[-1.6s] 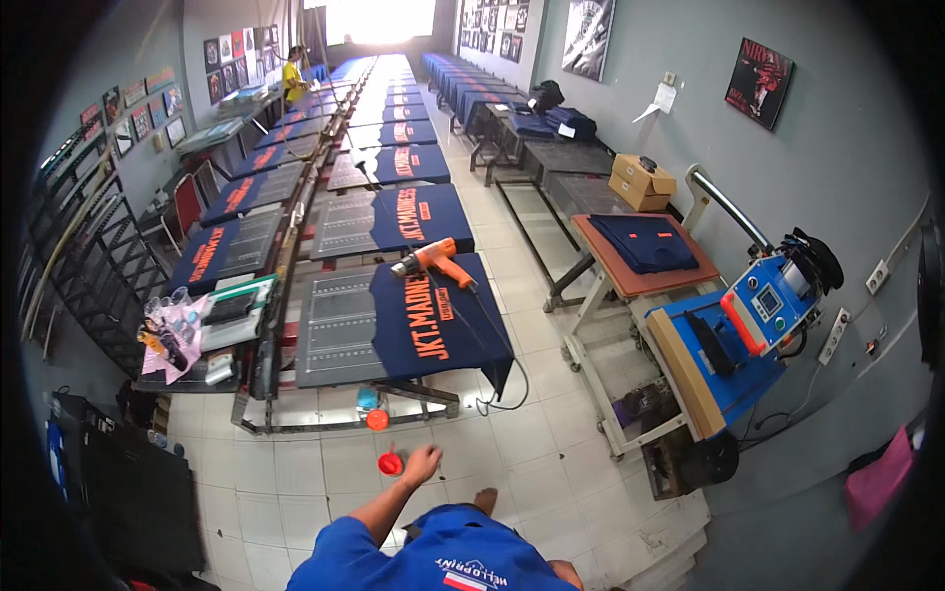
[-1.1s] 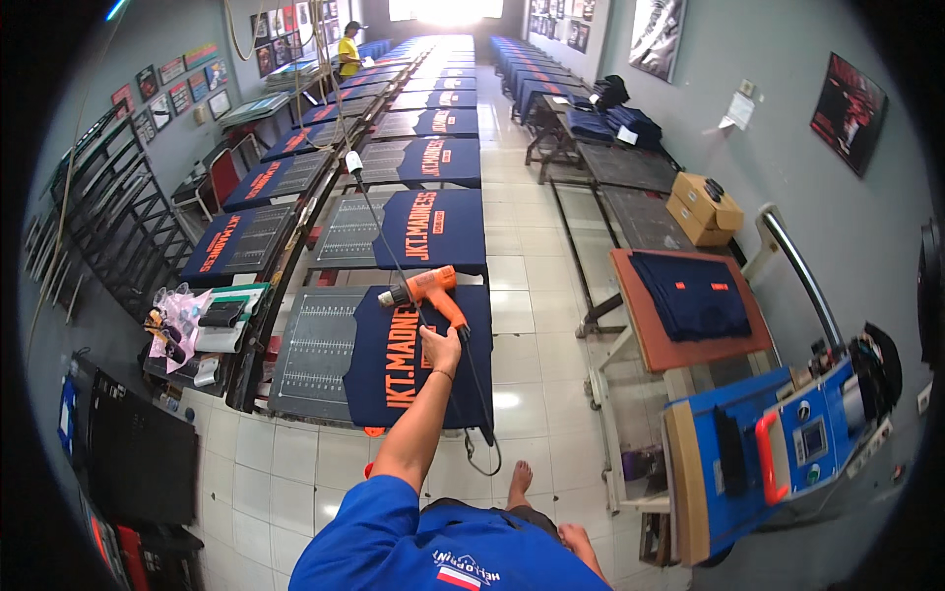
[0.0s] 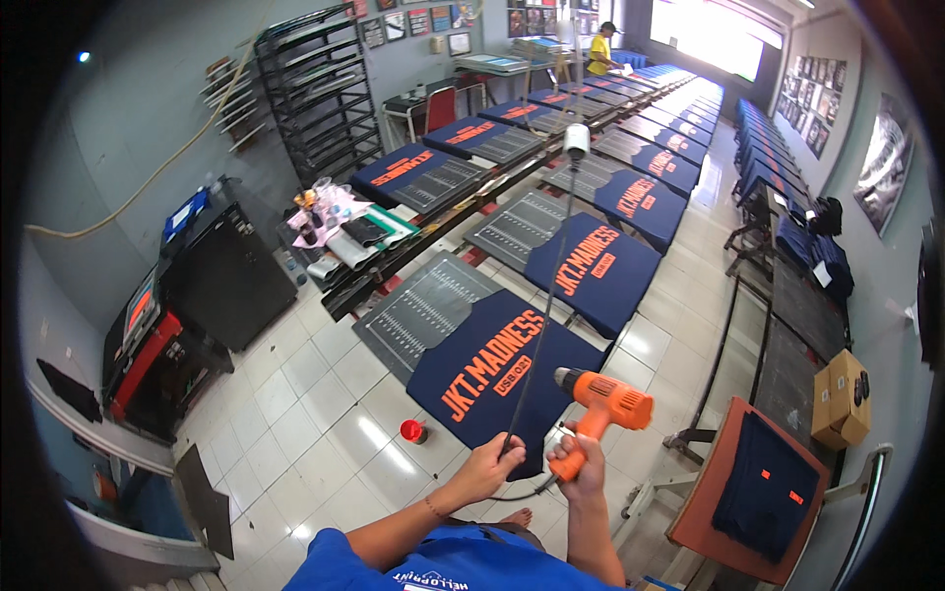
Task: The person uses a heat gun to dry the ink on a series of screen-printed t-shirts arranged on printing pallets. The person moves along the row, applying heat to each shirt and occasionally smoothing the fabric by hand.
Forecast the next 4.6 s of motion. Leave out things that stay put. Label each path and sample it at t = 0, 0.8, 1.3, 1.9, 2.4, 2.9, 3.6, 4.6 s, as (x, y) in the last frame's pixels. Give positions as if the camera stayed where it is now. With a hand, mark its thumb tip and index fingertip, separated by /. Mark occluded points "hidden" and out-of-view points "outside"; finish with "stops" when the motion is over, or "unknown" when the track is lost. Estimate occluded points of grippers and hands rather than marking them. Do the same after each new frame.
orange heat gun: (601, 406) (320, 344) (242, 280) (238, 209) (271, 180) (312, 152) (367, 109) (384, 47)
black power cord: (511, 436) (223, 399) (189, 327) (204, 240) (233, 183) (280, 146) (342, 127) (388, 122)
left hand: (521, 449)/(520, 449) (200, 389)/(202, 398) (166, 316)/(165, 321) (189, 227)/(187, 227) (226, 170)/(225, 172) (273, 135)/(273, 138) (333, 107)/(335, 108) (491, 82)/(503, 82)
right hand: (583, 436)/(570, 425) (283, 381)/(295, 354) (221, 295)/(224, 291) (215, 222)/(224, 217) (253, 184)/(261, 183) (296, 153)/(302, 154) (361, 109)/(370, 107) (367, 59)/(371, 64)

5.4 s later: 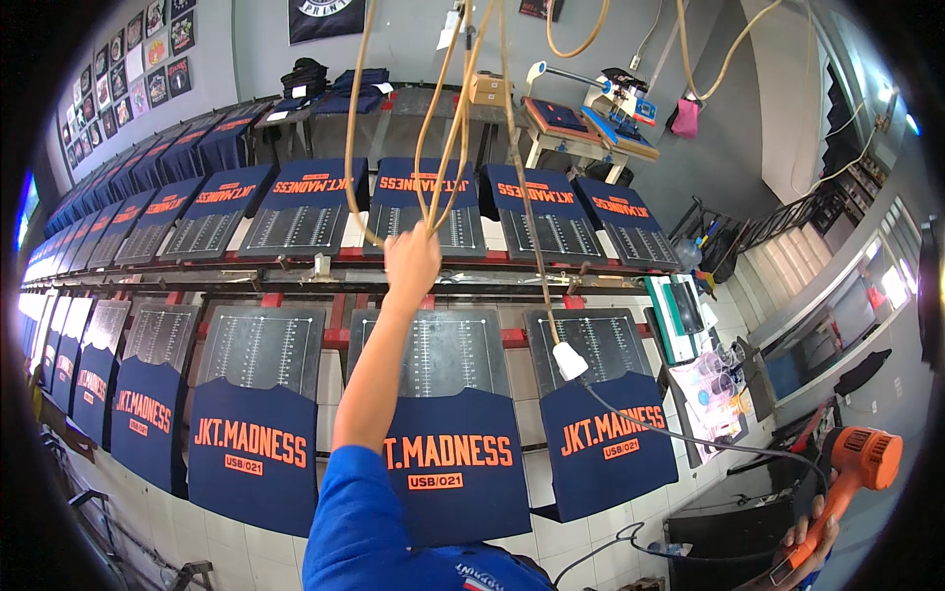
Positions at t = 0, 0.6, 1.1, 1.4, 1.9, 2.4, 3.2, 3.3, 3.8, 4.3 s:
orange heat gun: (856, 470) (801, 509) (831, 542) (823, 531) (753, 522) (710, 461) (700, 399) stops
black power cord: (709, 443) (719, 490) (703, 504) (657, 476) (547, 530) (469, 525) (404, 528) (399, 535) (389, 537) (387, 536)
beige extension cable with white socket: (436, 163) (711, 234) (442, 142) stops
left hand: (433, 237)/(428, 238) (834, 273)/(822, 251) (557, 386)/(525, 358) (546, 439)/(584, 432) (559, 535)/(552, 548) (483, 531)/(479, 543) (411, 530)/(405, 533) (405, 536)/(397, 536) (393, 537)/(390, 543) (392, 536)/(385, 543)
right hand: (834, 523)/(837, 480) (777, 547)/(783, 511) (793, 590)/(812, 542) (785, 581)/(804, 534) (723, 548)/(749, 524) (696, 492)/(705, 473) (698, 424)/(692, 415) stops

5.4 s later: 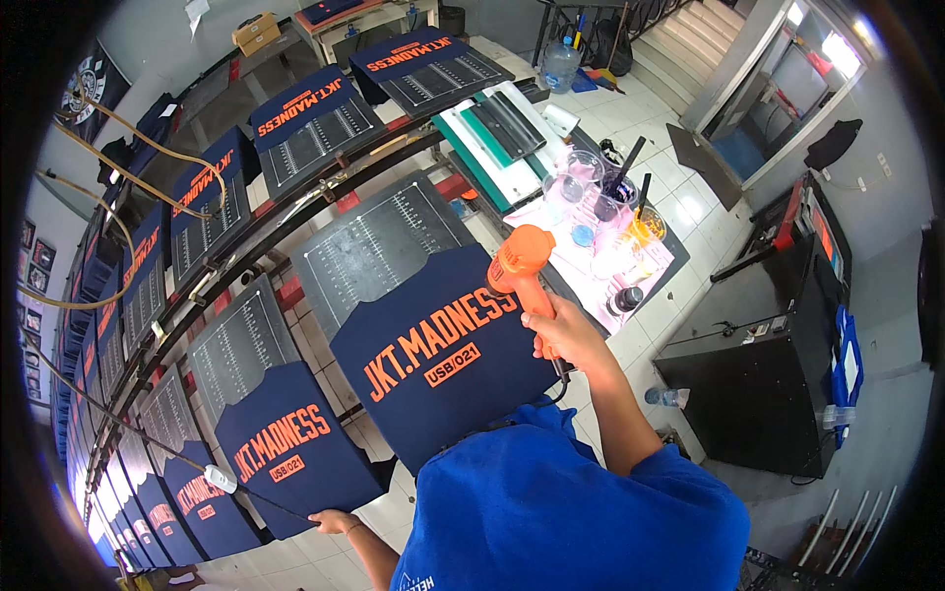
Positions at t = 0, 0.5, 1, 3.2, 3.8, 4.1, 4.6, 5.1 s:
orange heat gun: (523, 266) (527, 266) (523, 262) (515, 291) (498, 270) (479, 275) (473, 274) (475, 286)
left hand: (307, 514)/(322, 518) (306, 514)/(323, 516) (308, 514)/(324, 517) (309, 514)/(323, 514) (308, 514)/(322, 512) (312, 509)/(324, 506) (319, 523)/(323, 519) (275, 522)/(279, 535)
right hand: (525, 319)/(524, 309) (527, 319)/(527, 304) (523, 312)/(524, 299) (529, 344)/(525, 330) (510, 324)/(505, 308) (494, 326)/(490, 311) (481, 325)/(480, 308) (488, 340)/(487, 323)

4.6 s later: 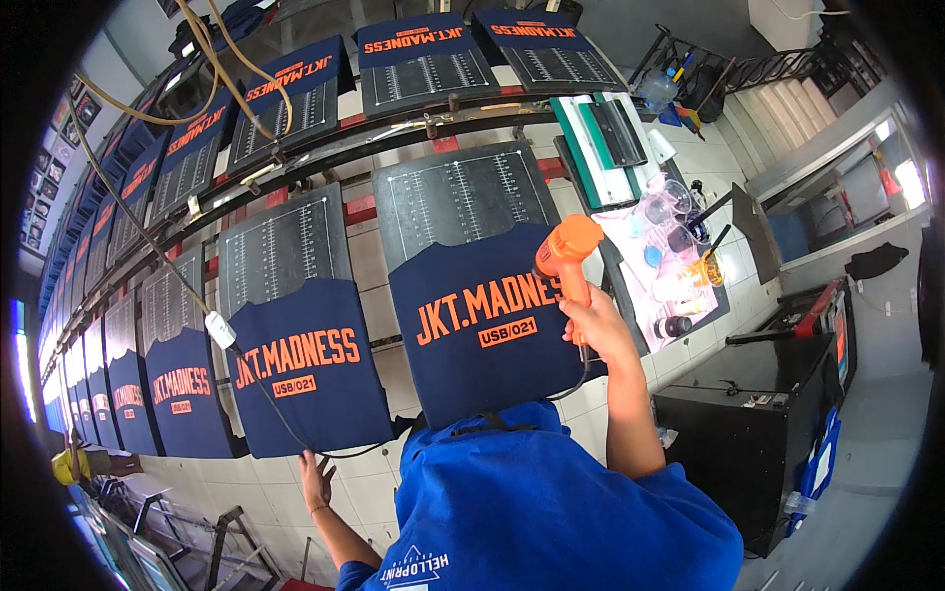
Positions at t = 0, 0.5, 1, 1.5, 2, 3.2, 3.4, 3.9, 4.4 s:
orange heat gun: (570, 254) (568, 266) (582, 284) (566, 288) (561, 283) (544, 256) (530, 258) (527, 261) (534, 269)
left hand: (303, 451)/(306, 448) (252, 437)/(250, 451) stops
right hand: (563, 303)/(563, 288) (566, 318)/(566, 303) (579, 338)/(580, 322) (569, 345)/(565, 327) (561, 341)/(562, 328) (544, 306)/(542, 294) (534, 308)/(534, 299) (531, 315)/(529, 298) (538, 323)/(536, 307)

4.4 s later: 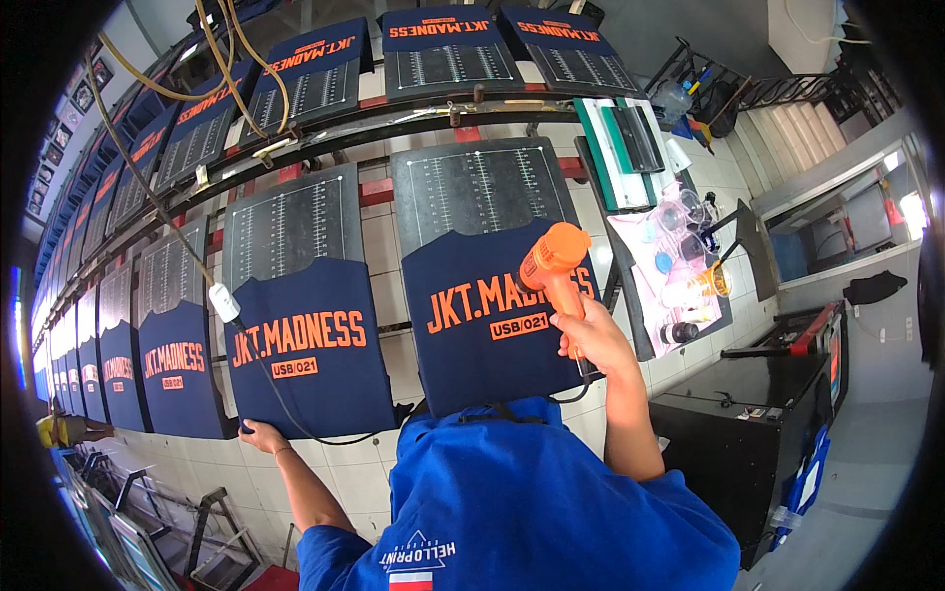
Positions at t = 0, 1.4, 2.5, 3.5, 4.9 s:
orange heat gun: (555, 263) (542, 265) (531, 288) (503, 256) (488, 266)
black power cord: (307, 433) (307, 433) (265, 409) (273, 406) (274, 406)
left hand: (243, 420)/(240, 428) (247, 417)/(237, 425) (267, 403)/(270, 409) (276, 402)/(280, 411) (277, 402)/(281, 411)
right hand: (557, 318)/(554, 302) (547, 323)/(542, 308) (537, 349)/(535, 335) (510, 315)/(509, 302) (496, 325)/(493, 305)

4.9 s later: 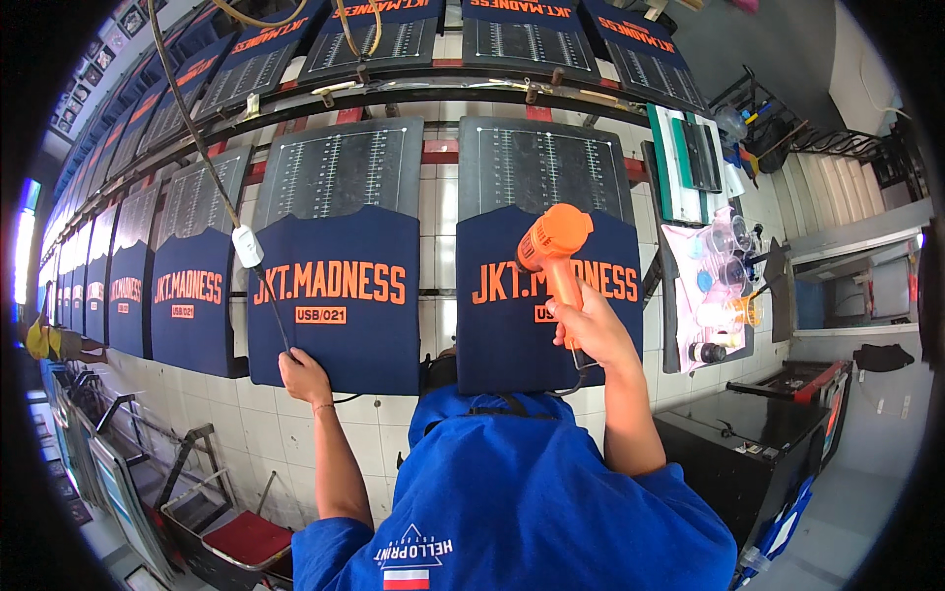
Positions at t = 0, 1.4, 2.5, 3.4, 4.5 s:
orange heat gun: (554, 247) (515, 274) (507, 270) (497, 276) (581, 299)
right hand: (553, 307)/(550, 287) (529, 337)/(528, 316) (517, 331)/(517, 311) (511, 341)/(511, 322) (584, 364)/(581, 341)

